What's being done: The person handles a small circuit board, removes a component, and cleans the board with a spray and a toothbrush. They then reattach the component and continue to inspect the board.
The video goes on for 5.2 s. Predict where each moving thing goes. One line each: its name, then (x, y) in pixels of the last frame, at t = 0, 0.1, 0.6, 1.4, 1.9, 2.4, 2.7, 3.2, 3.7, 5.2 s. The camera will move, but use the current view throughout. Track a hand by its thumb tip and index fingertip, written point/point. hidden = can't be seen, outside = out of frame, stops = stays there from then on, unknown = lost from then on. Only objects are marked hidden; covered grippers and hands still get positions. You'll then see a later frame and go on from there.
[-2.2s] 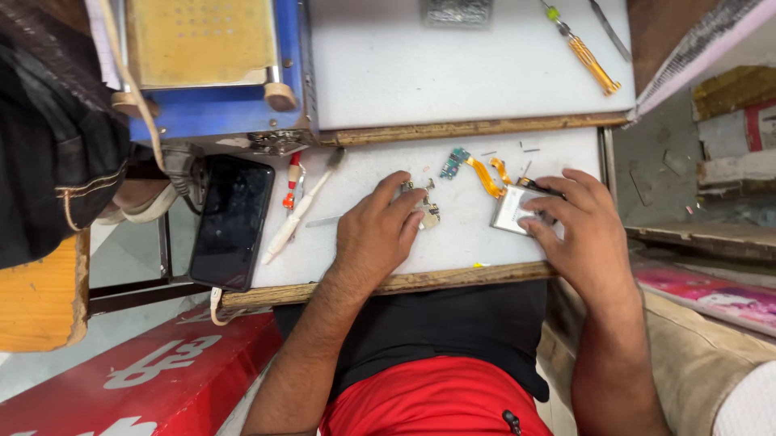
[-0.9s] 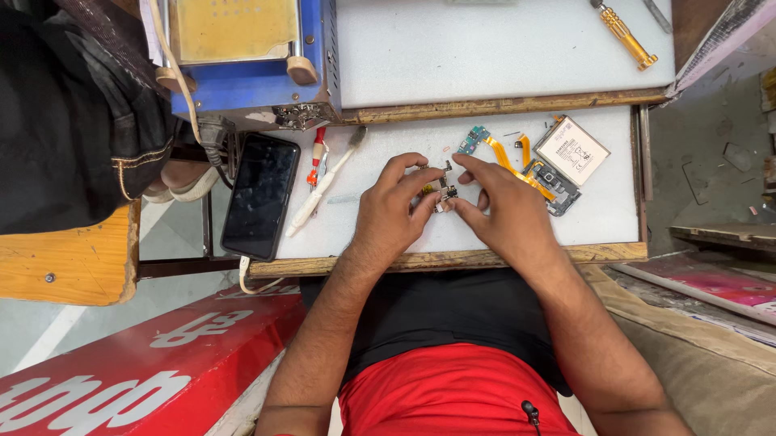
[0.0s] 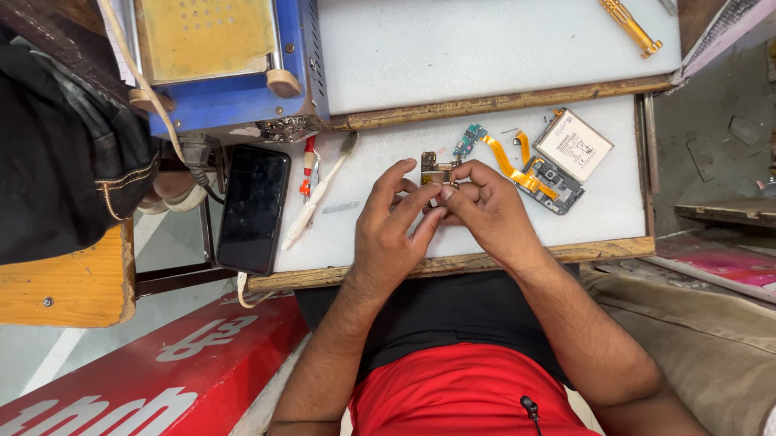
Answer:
small circuit board with yellow sticker: (438, 178) (441, 175) (450, 167) (446, 168) (450, 170) (449, 181) (447, 183) (438, 193) (427, 194) (437, 185)
left hand: (443, 211)/(435, 183) (445, 211)/(439, 185) (449, 202)/(445, 176) (431, 200)/(436, 183) (437, 201)/(428, 172) (435, 198)/(429, 190) (435, 198)/(429, 193) (427, 204)/(420, 197) (426, 204)/(417, 200) (436, 208)/(416, 154)
right hand: (449, 191)/(446, 185) (453, 191)/(451, 184) (472, 185)/(459, 162) (468, 184)/(456, 158) (458, 194)/(453, 164) (452, 204)/(449, 170) (450, 205)/(448, 172) (436, 210)/(435, 182) (434, 212)/(438, 203) (446, 211)/(449, 175)

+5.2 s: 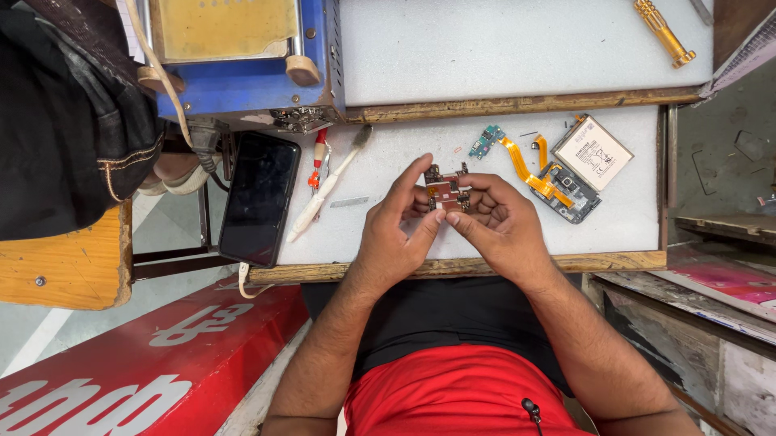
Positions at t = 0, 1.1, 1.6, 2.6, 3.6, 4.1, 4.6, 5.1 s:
small circuit board with yellow sticker: (446, 190) (455, 190) (461, 201) (466, 232) (468, 234) (463, 218) hidden hidden
left hand: (443, 214)/(427, 157) (455, 223)/(433, 151) (472, 238)/(445, 170) (464, 233)/(459, 224) (456, 231)/(452, 225) (448, 222)/(454, 211) (384, 21)/outside outside
right hand: (454, 217)/(458, 181) (472, 212)/(474, 168) (477, 227)/(477, 206) (461, 241)/(476, 229) (468, 242)/(477, 231) (466, 222)/(473, 211) (467, 207)/(462, 191) (452, 220)/(441, 212)

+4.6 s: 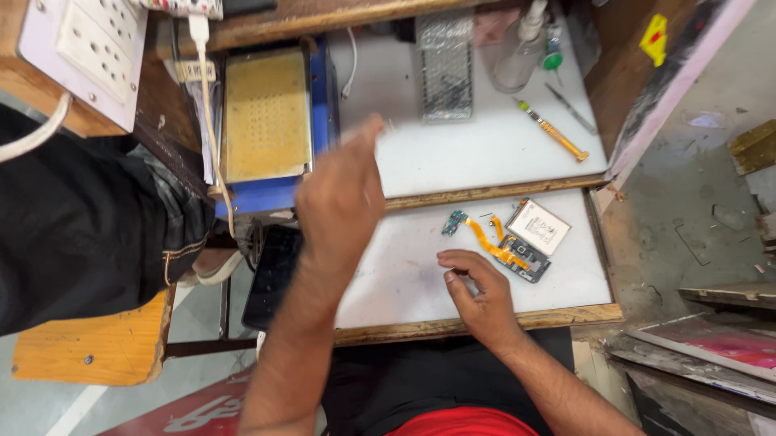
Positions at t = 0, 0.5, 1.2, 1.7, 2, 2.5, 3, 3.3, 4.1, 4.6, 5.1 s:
dark teal phone motherboard: (451, 92) (451, 92) (451, 92) (451, 92) hidden hidden hidden hidden (440, 207) (431, 194) (448, 212)
bubble wrap pouch: (445, 67) (445, 67) (445, 67) (448, 91) (436, 91) (453, 240) (480, 224) (482, 202) (469, 216) (462, 207) (471, 219)
teal charging board with orange flex cable: (469, 224) (469, 224) (481, 247) (460, 241) stops
left hand: (366, 147)/(374, 121) (352, 10)/(354, 4) (453, 249)/(467, 218) (446, 119)/(414, 86) (431, 124)/(424, 115) (428, 241)/(423, 213) (460, 219)/(446, 206) (458, 209)/(447, 204) (414, 190)/(399, 193) (399, 201)/(386, 204) (409, 224)/(400, 203)
right hand: (450, 275)/(445, 262) (439, 288)/(429, 281) (532, 292)/(540, 256) (538, 283)/(540, 257) (565, 273)/(565, 254) (477, 261)/(497, 216) (446, 258)/(496, 192) (449, 268)/(502, 197) (498, 255)/(498, 260) (502, 254)/(526, 253) (507, 263)/(537, 236)

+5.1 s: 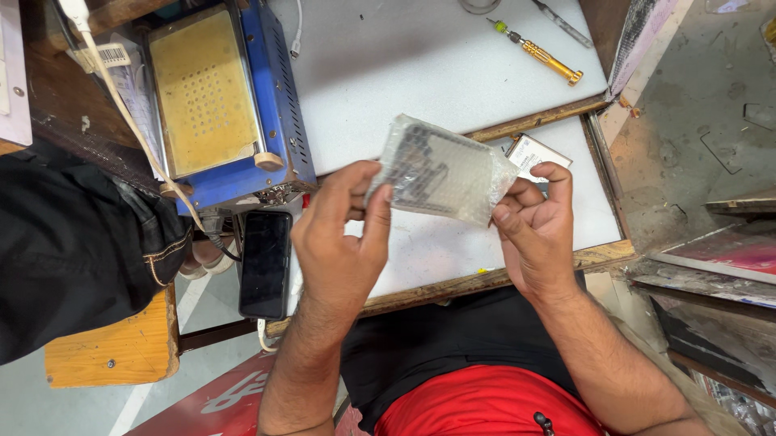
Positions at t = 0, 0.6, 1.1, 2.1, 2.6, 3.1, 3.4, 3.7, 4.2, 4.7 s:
dark teal phone motherboard: (418, 167) (398, 172) (414, 179) (463, 199) (505, 207) (448, 244) (454, 235) (449, 241) (443, 251) (444, 245)
bubble wrap pouch: (444, 171) (432, 172) (449, 185) (424, 172) (418, 64) (418, 64) (418, 64) (418, 64) hidden hidden
left hand: (383, 185)/(368, 164) (364, 192)/(352, 166) (380, 197)/(371, 173) (359, 184)/(353, 161) (439, 188)/(427, 148) (442, 260)/(430, 226) (441, 263)/(421, 215) (441, 266)/(427, 227) (446, 269)/(430, 229) (454, 273)/(433, 227)
right hand: (501, 209)/(534, 173) (499, 209)/(509, 193) (491, 222)/(507, 175) (536, 222)/(526, 157) (554, 219)/(552, 190) (484, 217)/(450, 200) (482, 222)/(455, 191) (463, 245)/(455, 195) (463, 266)/(447, 207) (465, 245)/(458, 187)

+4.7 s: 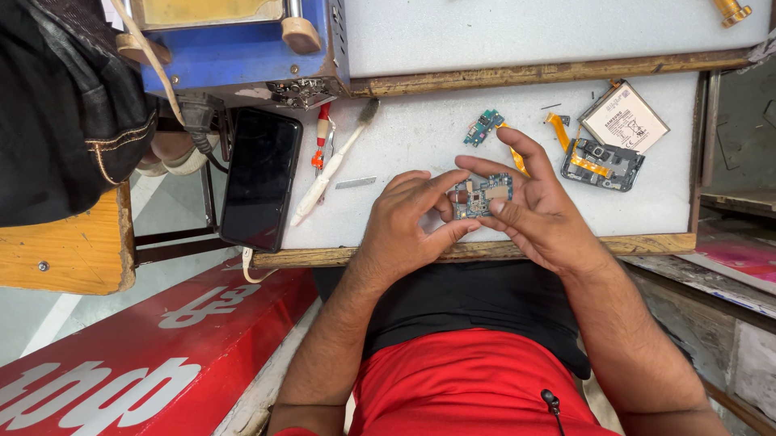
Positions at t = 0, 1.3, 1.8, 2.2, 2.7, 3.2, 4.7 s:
dark teal phone motherboard: (481, 196) (483, 203) (517, 167) (515, 167) (529, 175) (531, 174) (537, 175)
thin metal blade: (355, 183) (355, 183) (369, 185) (447, 196) (492, 186) (491, 184) (500, 195)
left hand: (475, 228)/(467, 171) (463, 210)/(463, 177) (374, 195)/(362, 179) (442, 202)/(439, 194) (484, 196)/(480, 183) (487, 193)/(486, 179) (497, 201)/(504, 198)
right hand: (497, 200)/(502, 128) (481, 216)/(473, 190) (520, 182)/(519, 147) (524, 177)/(520, 148) (520, 186)/(532, 169) (518, 188)/(535, 155) (523, 191)/(529, 168)

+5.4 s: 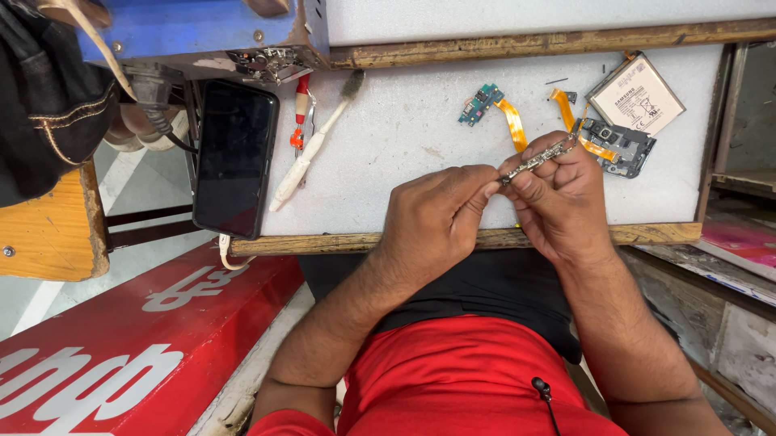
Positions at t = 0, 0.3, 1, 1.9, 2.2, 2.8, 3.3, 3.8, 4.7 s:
dark teal phone motherboard: (537, 160) (541, 163) (522, 153) (528, 163) (528, 163) (536, 163) (537, 153) (524, 177) (518, 169)
thin metal blade: (500, 180) (452, 167) (356, 141) (356, 141) (356, 141) (356, 141) (371, 145) (386, 150) (491, 178)
left hand: (494, 185)/(495, 172) (489, 194)/(509, 172) (421, 165)/(413, 148) (487, 156)/(498, 139) (488, 151)/(497, 140) (490, 152)/(504, 138) (394, 152)/(399, 123) (387, 154)/(386, 145) (479, 186)/(483, 176)
right hand: (524, 175)/(529, 157) (525, 179)/(529, 160) (527, 165)/(513, 138) (516, 161)/(507, 141) (513, 161)/(506, 140) (523, 163)/(517, 142) (547, 154)/(549, 134) (520, 186)/(549, 169) (509, 177)/(533, 155)

